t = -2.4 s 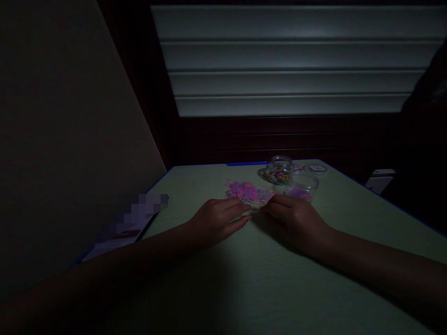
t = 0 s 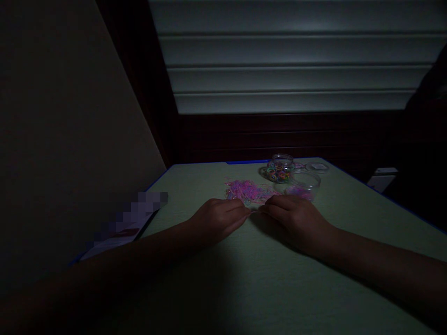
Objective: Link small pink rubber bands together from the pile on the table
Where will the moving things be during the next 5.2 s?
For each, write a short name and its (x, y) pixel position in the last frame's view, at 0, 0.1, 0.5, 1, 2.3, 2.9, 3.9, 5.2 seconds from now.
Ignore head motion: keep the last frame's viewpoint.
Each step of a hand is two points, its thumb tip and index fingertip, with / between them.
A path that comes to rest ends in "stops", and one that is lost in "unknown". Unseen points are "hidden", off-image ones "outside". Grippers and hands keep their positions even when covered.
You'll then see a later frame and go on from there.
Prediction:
small rubber band: (254, 209) (256, 210) (257, 212) (308, 170) hidden hidden hidden hidden
small rubber band: hidden hidden hidden hidden hidden (267, 198) (258, 203) (254, 212)
left hand: (244, 220)/(250, 216) (245, 220)/(250, 217) (246, 220)/(250, 218) (244, 219)/(249, 218) (245, 218)/(248, 217) (245, 218)/(248, 217) (246, 216)/(250, 204) (245, 219)/(249, 214)
right hand: (268, 218)/(261, 214) (268, 220)/(262, 216) (270, 222)/(267, 220) (319, 173)/(319, 178) (271, 205)/(271, 205) (272, 203)/(268, 203) (265, 205)/(261, 209) (262, 215)/(258, 216)

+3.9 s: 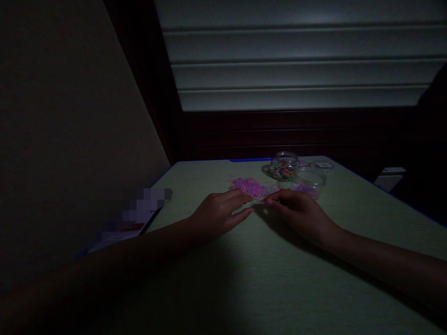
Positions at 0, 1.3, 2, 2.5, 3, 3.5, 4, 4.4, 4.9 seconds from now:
small rubber band: (261, 200) (258, 209) (257, 206) (259, 207) (259, 209) (256, 210) (257, 211) (259, 211) (311, 167)
left hand: (249, 213)/(253, 201) (249, 216)/(253, 211) (250, 215)/(254, 206) (251, 223)/(256, 210) (250, 220)/(255, 213) (248, 218)/(253, 214) stops
right hand: (268, 202)/(265, 206) (266, 212)/(261, 213) (270, 212)/(264, 211) (271, 212)/(265, 210) (269, 215)/(264, 214) (268, 216)/(261, 210) (268, 215)/(264, 215) (272, 217)/(267, 218) (318, 168)/(316, 170)

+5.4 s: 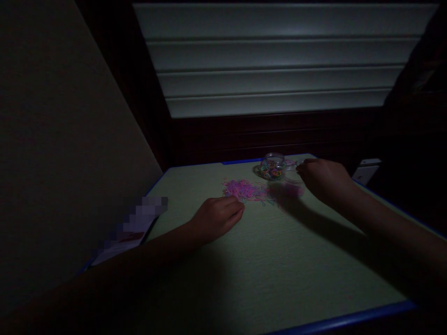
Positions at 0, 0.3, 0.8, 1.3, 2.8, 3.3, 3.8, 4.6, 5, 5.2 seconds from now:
left hand: (240, 213)/(243, 211) (250, 211)/(252, 209) (253, 205)/(254, 206) (254, 204)/(254, 207) (254, 203)/(257, 193) (259, 210)/(263, 205) stops
right hand: (301, 172)/(306, 176) (287, 175)/(282, 172) (268, 201)/(262, 197) (266, 202)/(264, 201) (270, 197)/(266, 200) (269, 202)/(264, 204) (270, 202)/(266, 206) (268, 198)/(266, 205) (269, 206)/(267, 208) (269, 204)/(266, 209)

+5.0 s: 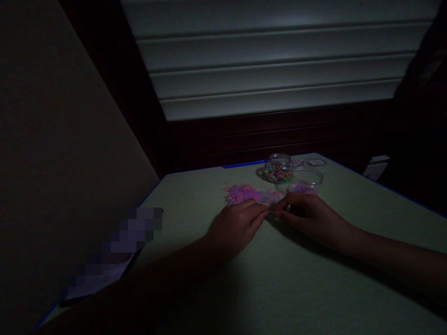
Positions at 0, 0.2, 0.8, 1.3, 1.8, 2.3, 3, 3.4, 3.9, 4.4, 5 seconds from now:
small rubber band: (272, 211) (272, 211) (272, 211) (272, 211) (272, 212) (272, 211) (280, 205) (317, 167) (312, 170) hidden hidden
right hand: (280, 214)/(276, 217) (279, 212)/(276, 217) (280, 212)/(278, 215) (280, 213)/(279, 215) (280, 215)/(278, 214) (280, 211)/(277, 214) (291, 213)/(284, 213) (325, 168)/(319, 166) (321, 174)/(313, 173) (301, 201)/(297, 204) (300, 216)/(305, 223)

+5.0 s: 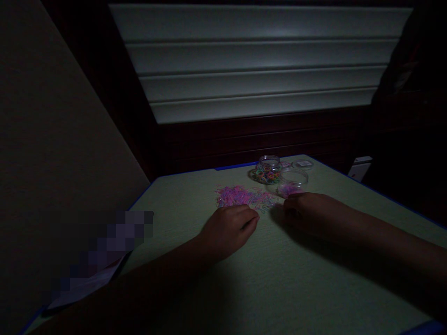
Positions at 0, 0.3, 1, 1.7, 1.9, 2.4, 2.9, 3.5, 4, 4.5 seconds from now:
left hand: (256, 220)/(259, 221) (256, 220)/(260, 221) (257, 219)/(261, 214) (261, 219)/(264, 209) (260, 219)/(263, 212) (258, 220)/(261, 217) (257, 218)/(260, 216) (256, 218)/(258, 217) (259, 220)/(262, 212) (260, 218)/(261, 207)
right hand: (288, 215)/(293, 221) (288, 211)/(290, 218) (282, 215)/(274, 215) (280, 220)/(275, 219) (281, 220)/(276, 219) (281, 221)/(276, 220) (273, 221)/(268, 210) (278, 218)/(275, 220) (278, 218)/(275, 218) (277, 217)/(272, 216)

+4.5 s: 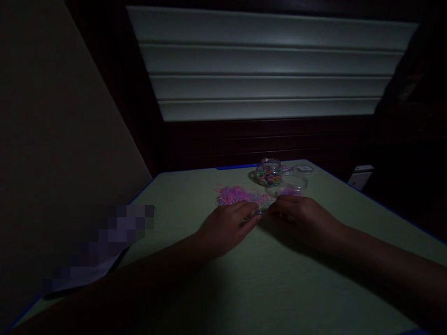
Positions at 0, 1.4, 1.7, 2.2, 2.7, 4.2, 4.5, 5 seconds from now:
small rubber band: (264, 210) (264, 210) (262, 211) (264, 213) (270, 205) (293, 178) hidden hidden
left hand: (258, 219)/(260, 209) (256, 220)/(258, 218) (255, 219)/(258, 217) (257, 220)/(259, 219) stops
right hand: (275, 218)/(270, 217) (275, 217)/(269, 218) (271, 221)/(268, 208) (277, 216)/(269, 218) (278, 209)/(274, 211) (299, 181)/(296, 184) (282, 204)/(277, 207) (267, 212)/(263, 211)

